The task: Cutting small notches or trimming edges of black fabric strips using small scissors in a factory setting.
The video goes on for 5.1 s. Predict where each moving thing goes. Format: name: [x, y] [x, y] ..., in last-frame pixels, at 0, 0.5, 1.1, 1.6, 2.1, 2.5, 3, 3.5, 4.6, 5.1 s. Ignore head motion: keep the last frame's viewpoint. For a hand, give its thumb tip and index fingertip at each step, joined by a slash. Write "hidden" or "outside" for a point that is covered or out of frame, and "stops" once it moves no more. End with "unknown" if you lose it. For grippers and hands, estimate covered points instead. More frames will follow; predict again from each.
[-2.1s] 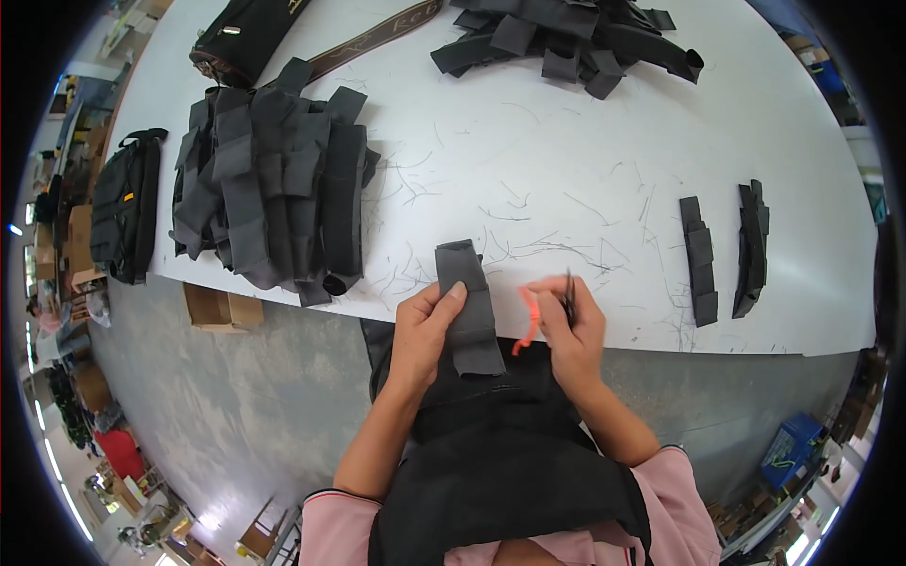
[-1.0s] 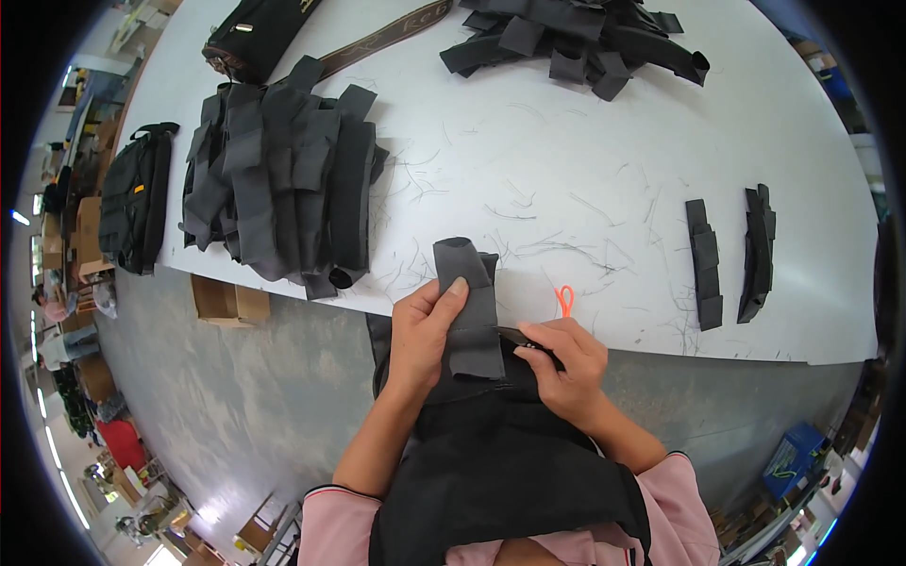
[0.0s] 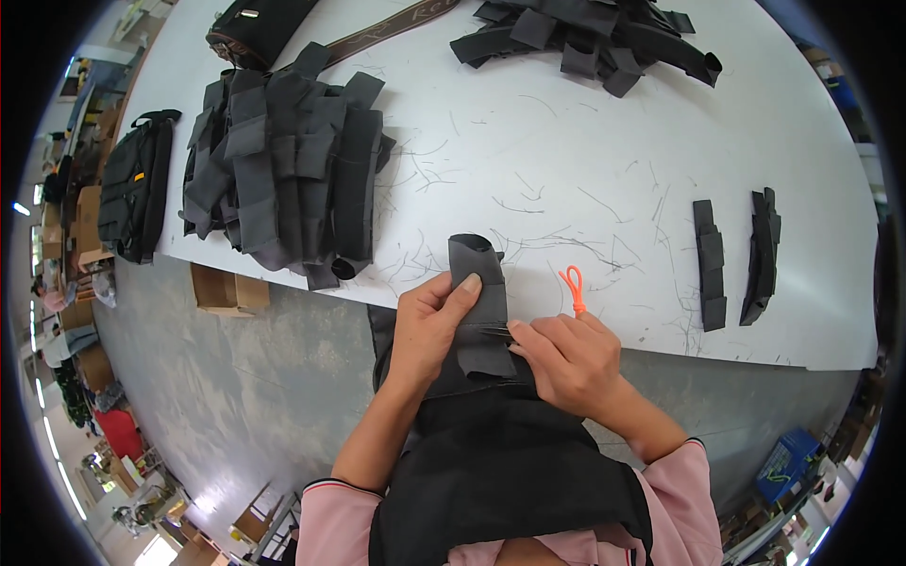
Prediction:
thread snips with orange loop: [512, 334] [531, 339] [520, 344] [516, 346] [532, 310] [591, 315] [724, 272] hidden [624, 271] [632, 250]
black fabric strip with loops: [481, 307] [486, 312] [488, 313] [489, 315] [481, 321] [477, 287] [186, 137] [187, 122] hidden hidden
black fabric strip with loops: [711, 265] [711, 265] [711, 265] [711, 265] [711, 265] [711, 265] [711, 265] [709, 246] [558, 241] [609, 257]
left hand: [474, 276]/[486, 281] [480, 281]/[493, 283] [483, 282]/[493, 288] [482, 286]/[491, 289] [469, 290]/[488, 285] [455, 283]/[470, 286] [220, 210]/[220, 200] [208, 189]/[218, 166] [569, 230]/[536, 165] [611, 271]/[598, 206]
right hand: [522, 342]/[519, 324] [531, 347]/[539, 328] [519, 352]/[525, 335] [515, 354]/[526, 340] [531, 309]/[523, 275] [587, 326]/[578, 334] [716, 269]/[723, 260] [690, 253]/[713, 244] [596, 279]/[594, 257] [608, 263]/[625, 256]

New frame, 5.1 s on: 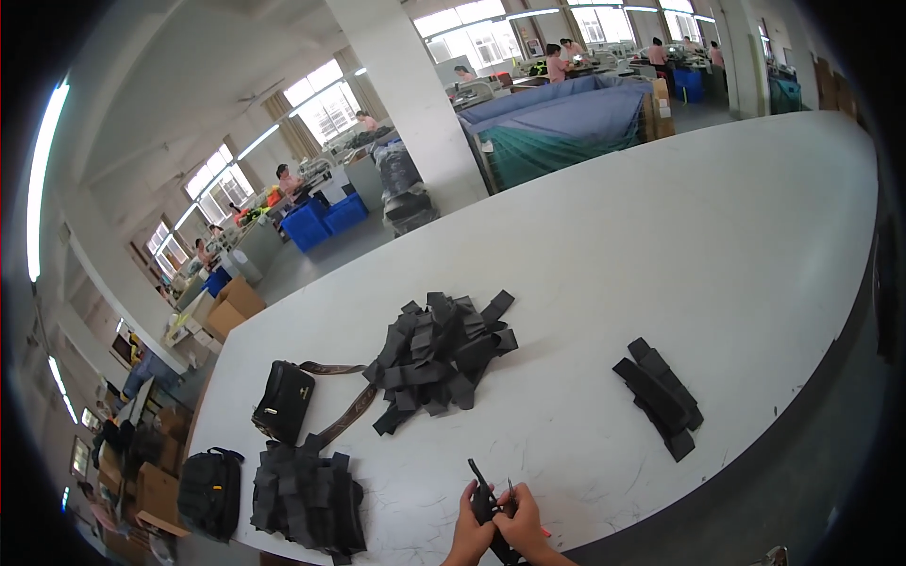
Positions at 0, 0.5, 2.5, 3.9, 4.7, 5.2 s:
thread snips with orange loop: [511, 497] [478, 495] outside outside outside outside
black fabric strip with loops: [488, 509] [452, 518] outside outside outside outside
left hand: [502, 516]/[480, 483] [447, 518]/[442, 501] outside outside outside outside
right hand: [496, 513]/[506, 503] [470, 507]/[465, 490] outside outside outside outside

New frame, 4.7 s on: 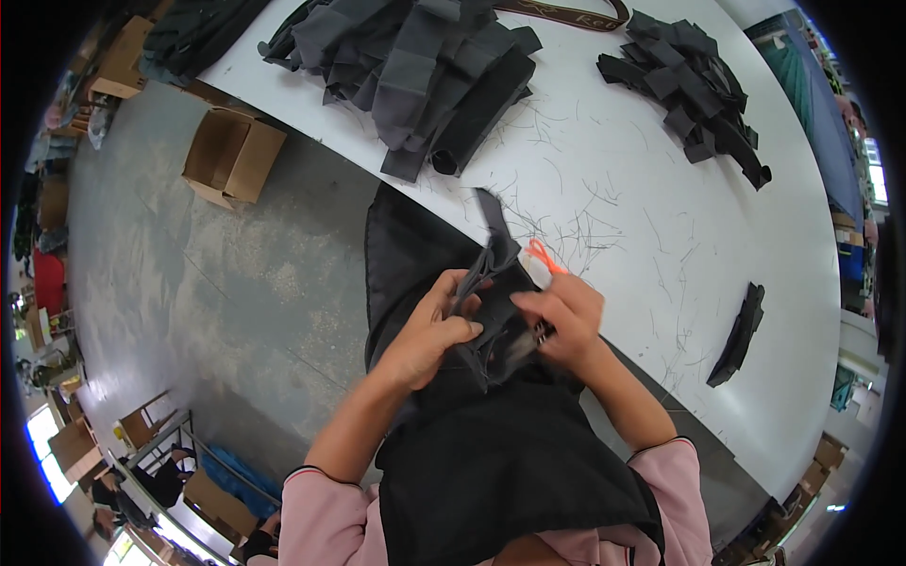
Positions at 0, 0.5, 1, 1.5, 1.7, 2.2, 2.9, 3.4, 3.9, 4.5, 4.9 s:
thread snips with orange loop: [538, 331] [509, 318] [497, 307] [527, 312] [511, 314] [500, 309] [521, 269] [484, 335] [466, 334] [491, 333] [500, 293]
black fabric strip with loops: [484, 287] [454, 262] [458, 261] [459, 255] [462, 254] [461, 253] [448, 259] [424, 242] [434, 246] stops
left hand: [476, 322]/[483, 277] [472, 308]/[454, 264] [469, 305]/[448, 261] [472, 298]/[451, 254] [472, 301]/[453, 257] [471, 301]/[451, 257] [432, 258]/[465, 257] [389, 234]/[446, 227] [406, 238]/[445, 235] [396, 239]/[449, 233] [398, 240]/[452, 237]
right hand: [522, 309]/[518, 301] [517, 332]/[516, 299] [517, 326]/[508, 298] [519, 325]/[521, 296] [514, 327]/[514, 298] [516, 329]/[511, 299] [502, 283]/[510, 250] [478, 339]/[483, 313] [474, 343]/[472, 323] [489, 333]/[492, 317] [497, 300]/[504, 279]

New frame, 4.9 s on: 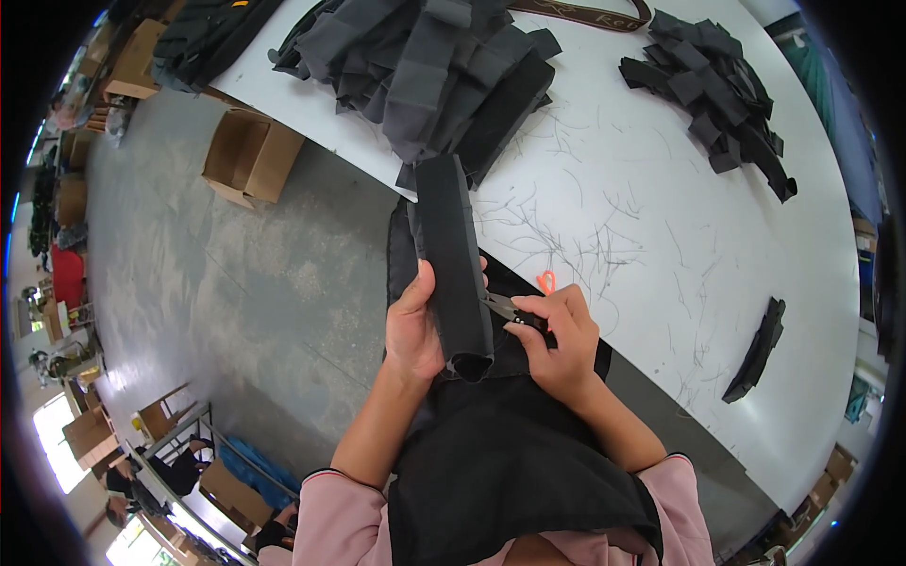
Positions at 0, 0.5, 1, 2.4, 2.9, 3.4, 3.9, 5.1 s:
thread snips with orange loop: [517, 314] [499, 325] [533, 313] [513, 317] [492, 343] [479, 334] [522, 332] [545, 299]
black fabric strip with loops: [453, 265] [464, 266] [467, 271] [474, 287] [480, 292] [482, 291] [486, 291] [488, 302]
left hand: [413, 258]/[469, 254] [430, 265]/[475, 256] [443, 270]/[467, 259] [474, 286]/[515, 275] [488, 288]/[529, 285] [478, 291]/[527, 283] [467, 275]/[496, 269] [509, 316]/[502, 290]
right hand: [513, 320]/[521, 300] [496, 329]/[500, 311] [502, 324]/[513, 298] [512, 327]/[514, 304] [496, 345]/[491, 324] [490, 343]/[485, 326] [493, 341]/[507, 300] [544, 304]/[549, 283]

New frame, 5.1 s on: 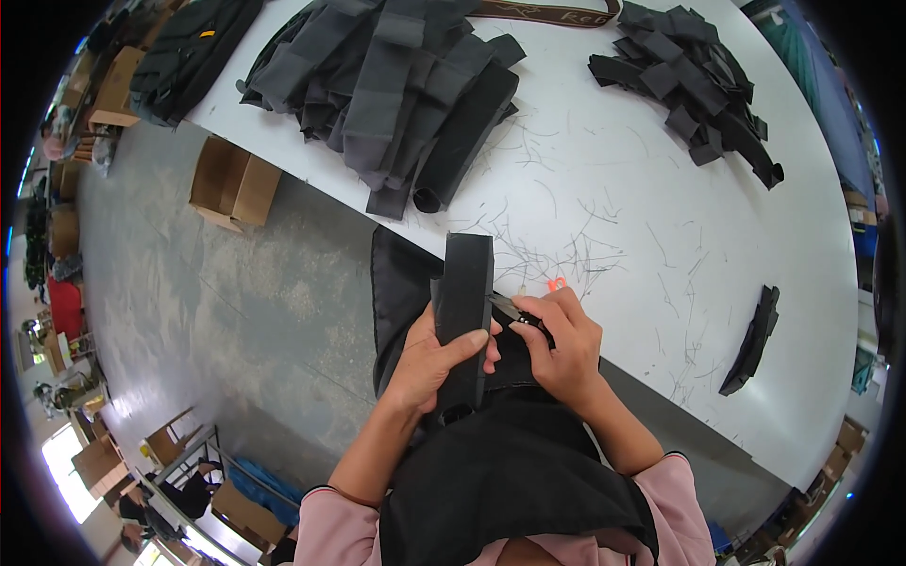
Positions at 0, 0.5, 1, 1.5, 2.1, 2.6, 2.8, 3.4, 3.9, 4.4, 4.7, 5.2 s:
thread snips with orange loop: [521, 316] [520, 319] [501, 316] [541, 276] [553, 292] [551, 315] [552, 301] [546, 286] [514, 251] [510, 308] [524, 314] [494, 310]
black fabric strip with loops: [464, 323] [469, 324] [472, 328] [474, 337] [467, 361] [467, 371] [464, 361] [456, 304] [467, 312] [465, 317] [468, 318] [472, 324]
left hand: [485, 335]/[478, 309] [490, 346]/[485, 307] [494, 350]/[489, 304] [470, 301]/[493, 265] [473, 319]/[505, 297] [478, 336]/[509, 312] [490, 338]/[510, 308] [484, 317]/[470, 265] [477, 311]/[481, 290] [475, 317]/[474, 297] [479, 321]/[475, 300] [488, 327]/[486, 301]
right hand: [520, 320]/[523, 300] [521, 325]/[518, 307] [508, 323]/[502, 302] [530, 288]/[534, 265] [565, 299]/[540, 276] [561, 315]/[542, 297] [556, 309]/[544, 287] [520, 289]/[526, 276] [497, 259]/[507, 245] [514, 314]/[517, 294] [515, 317]/[520, 296] [506, 312]/[497, 295]

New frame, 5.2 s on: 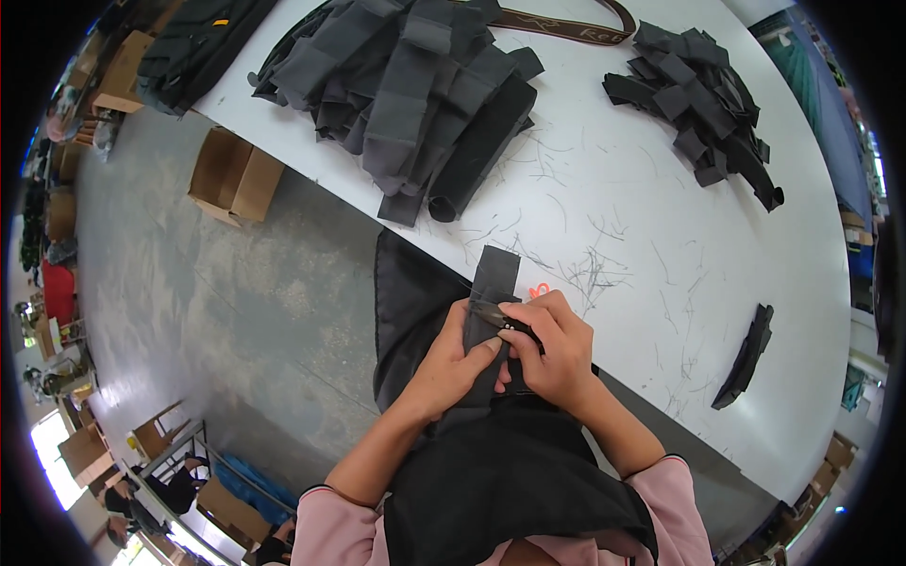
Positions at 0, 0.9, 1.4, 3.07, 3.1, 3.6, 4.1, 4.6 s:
thread snips with orange loop: [505, 321] [517, 344] [530, 345] [509, 344] [509, 346] [558, 348] [537, 321] [542, 323]
black fabric strip with loops: [481, 334] [479, 325] [476, 311] [486, 334] [486, 336] [488, 334] [489, 328] [496, 332]
left hand: [498, 338]/[495, 312] [482, 321]/[473, 305] [482, 316]/[480, 287] [493, 355]/[499, 329] [493, 358]/[500, 332] [489, 352]/[495, 324] [492, 349]/[493, 310] [500, 355]/[498, 307]
right hand: [515, 324]/[509, 307] [494, 343]/[498, 332] [528, 350]/[536, 329] [512, 354]/[513, 332] [512, 355]/[512, 334] [547, 348]/[554, 329] [542, 330]/[547, 310] [539, 328]/[548, 306]

